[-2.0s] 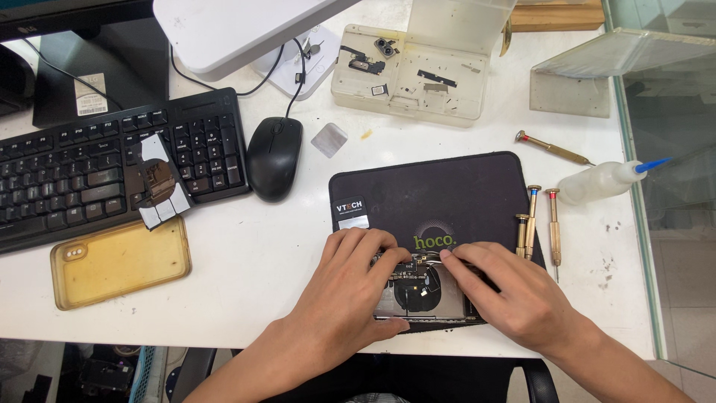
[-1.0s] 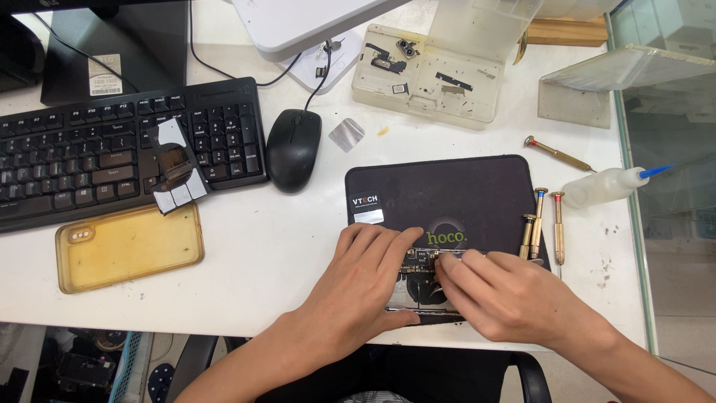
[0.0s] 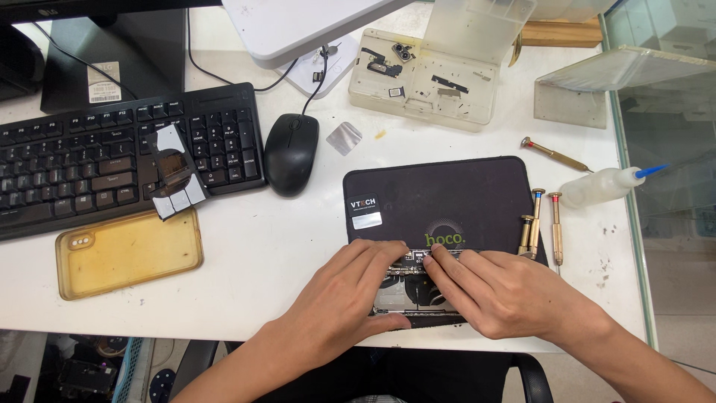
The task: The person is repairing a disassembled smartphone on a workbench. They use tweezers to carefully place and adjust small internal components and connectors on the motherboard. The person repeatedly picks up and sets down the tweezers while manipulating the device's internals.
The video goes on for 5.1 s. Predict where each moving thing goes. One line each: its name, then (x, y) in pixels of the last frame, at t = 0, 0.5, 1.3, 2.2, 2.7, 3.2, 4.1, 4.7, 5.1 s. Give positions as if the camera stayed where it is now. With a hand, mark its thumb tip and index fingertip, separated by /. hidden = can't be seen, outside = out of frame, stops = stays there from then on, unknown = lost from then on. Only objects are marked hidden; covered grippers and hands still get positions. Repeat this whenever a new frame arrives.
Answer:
curved metal tweezers: hidden (440, 300) (440, 297) (442, 294) (456, 308) (428, 295) (405, 308) (404, 309) (399, 308)
left hand: (405, 330)/(401, 253) (385, 269)/(404, 244) (390, 334)/(392, 236) (387, 326)/(390, 269) (388, 327)/(385, 268) (386, 331)/(384, 245) stops
right hand: (452, 283)/(434, 254) (462, 279)/(439, 255) (462, 278)/(439, 256) (457, 277)/(438, 255) (429, 290)/(428, 270) (409, 287)/(409, 273) (409, 319)/(398, 294) (407, 320)/(401, 296) (404, 323)/(399, 296)

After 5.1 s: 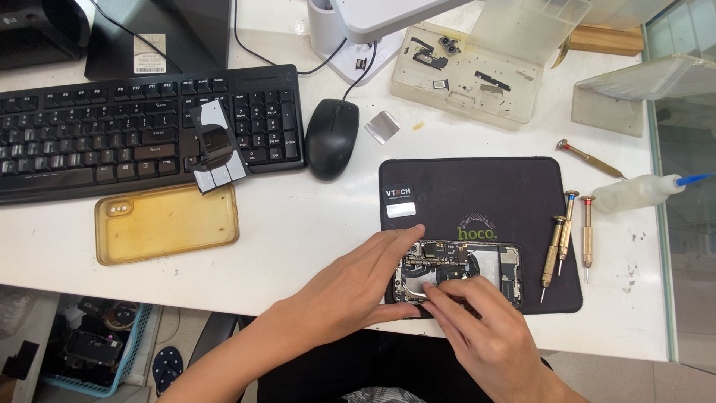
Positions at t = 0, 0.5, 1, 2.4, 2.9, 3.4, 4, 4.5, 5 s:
curved metal tweezers: (425, 297) (422, 297) (421, 298) (428, 291) (426, 296) (434, 307) stops
left hand: (417, 320)/(418, 228) (412, 319)/(418, 226) (414, 321)/(417, 229) (402, 318)/(411, 221) (404, 320)/(410, 217) (407, 326)/(408, 220) (408, 334)/(409, 225) (410, 319)/(407, 225) (405, 306)/(405, 231)
right hand: (429, 311)/(427, 284) (429, 307)/(421, 288) (427, 308)/(423, 288) (403, 295)/(414, 276) (405, 296)/(410, 279) (417, 293)/(424, 280) (410, 303)/(417, 282) (410, 292)/(419, 282) (416, 290)/(426, 281)

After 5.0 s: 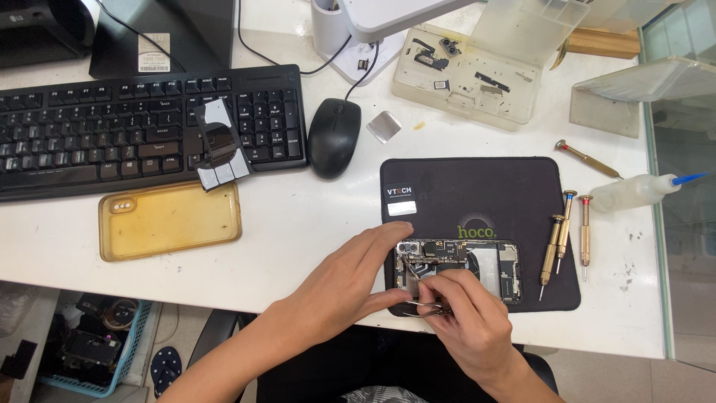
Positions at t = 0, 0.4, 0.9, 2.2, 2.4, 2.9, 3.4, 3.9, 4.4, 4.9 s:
curved metal tweezers: (432, 308) (441, 318) (468, 356) (570, 136) (537, 137) (517, 141) (556, 228) (488, 289) (481, 287) (465, 294)
black branched flex cable: (413, 273) (419, 274) (451, 305) (557, 88) (533, 96) (526, 103) (529, 97) stops
left hand: (405, 302)/(406, 229) (408, 303)/(408, 227) (410, 305)/(407, 225) (410, 313)/(406, 236) (410, 311)/(404, 235) (407, 309)/(404, 233) (412, 314)/(408, 232) (412, 317)/(418, 230) (411, 312)/(416, 228) (428, 254)/(431, 233)
right hand: (416, 288)/(426, 278) (426, 289)/(438, 281) (451, 312)/(462, 303) (564, 117)/(574, 105) (540, 114)/(548, 114) (524, 122)/(531, 123) (515, 215)/(519, 204) (464, 293)/(477, 269) (463, 283)/(470, 262) (455, 294)/(454, 274)

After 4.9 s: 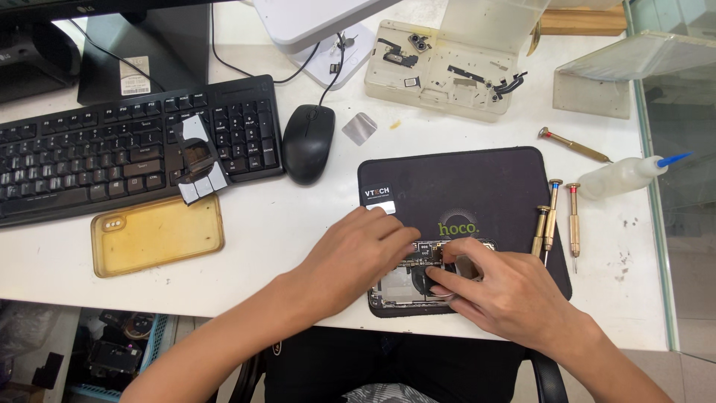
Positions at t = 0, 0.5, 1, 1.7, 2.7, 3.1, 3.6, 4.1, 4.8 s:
curved metal tweezers: (450, 296) (455, 297) (454, 288) (455, 265) (452, 278) (447, 271) (477, 243) (478, 262) (469, 269)
left hand: (408, 256)/(412, 235) (410, 234)/(405, 226) (381, 276)/(407, 255) (399, 286)/(412, 266) (388, 275)/(407, 254) (400, 265)/(418, 246) (396, 273)/(428, 239) (417, 261)/(436, 228) (421, 272)/(418, 235)
right hand: (440, 296)/(438, 276) (444, 290)/(445, 272) (443, 288)/(457, 275) (450, 268)/(456, 250) (444, 270)/(446, 244) (445, 273)/(439, 248) (482, 266)/(474, 228) (475, 273)/(466, 247) (458, 271)/(454, 254)

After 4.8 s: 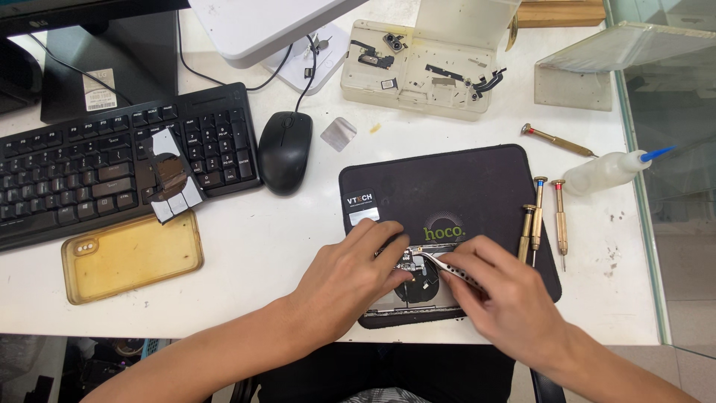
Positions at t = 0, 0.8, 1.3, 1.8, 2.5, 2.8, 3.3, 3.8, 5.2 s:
opened smartphone chassis: (425, 280) (425, 280) (417, 281) (410, 282) (433, 292) (428, 290) (414, 290) (404, 291) (400, 293)
curved metal tweezers: (456, 273) (452, 275) (446, 259) (431, 256) (479, 280) (443, 291) (435, 274) (429, 270) (420, 261)
left hand: (407, 280)/(402, 242) (405, 281)/(402, 256) (396, 315)/(392, 242) (391, 330)/(383, 240) (371, 316)/(401, 277) (379, 322)/(385, 290) (389, 336)/(363, 269) (391, 340)/(354, 271) (393, 350)/(351, 264)
right hand: (445, 277)/(441, 258) (447, 287)/(443, 262) (463, 283)/(457, 254) (452, 279)/(437, 250) (493, 280)/(487, 269) (485, 301)/(458, 285) (459, 288)/(444, 275) (458, 293)/(443, 264) (448, 285)/(431, 255)

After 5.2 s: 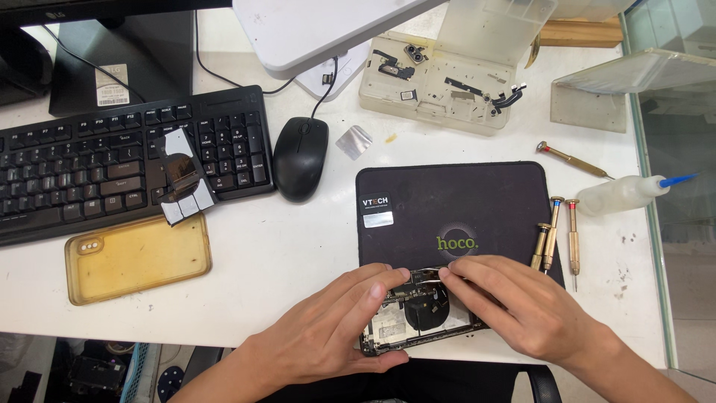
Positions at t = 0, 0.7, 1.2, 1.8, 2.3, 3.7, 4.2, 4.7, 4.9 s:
curved metal tweezers: (437, 275) (453, 278) (448, 316) (439, 313) (439, 315) (446, 310) stops
left hand: (409, 365)/(380, 280) (405, 359)/(389, 274) (394, 352)/(388, 256) (391, 352)/(381, 252) (391, 351)/(382, 266) (381, 350)/(373, 300) (380, 349)/(376, 299) (373, 348)/(368, 293) (372, 350)/(369, 292)
right hand: (464, 301)/(450, 270) (472, 287)/(465, 270) (442, 300)/(430, 277) (446, 293)/(430, 268) (449, 293)/(436, 265) (439, 290)/(442, 263) stops

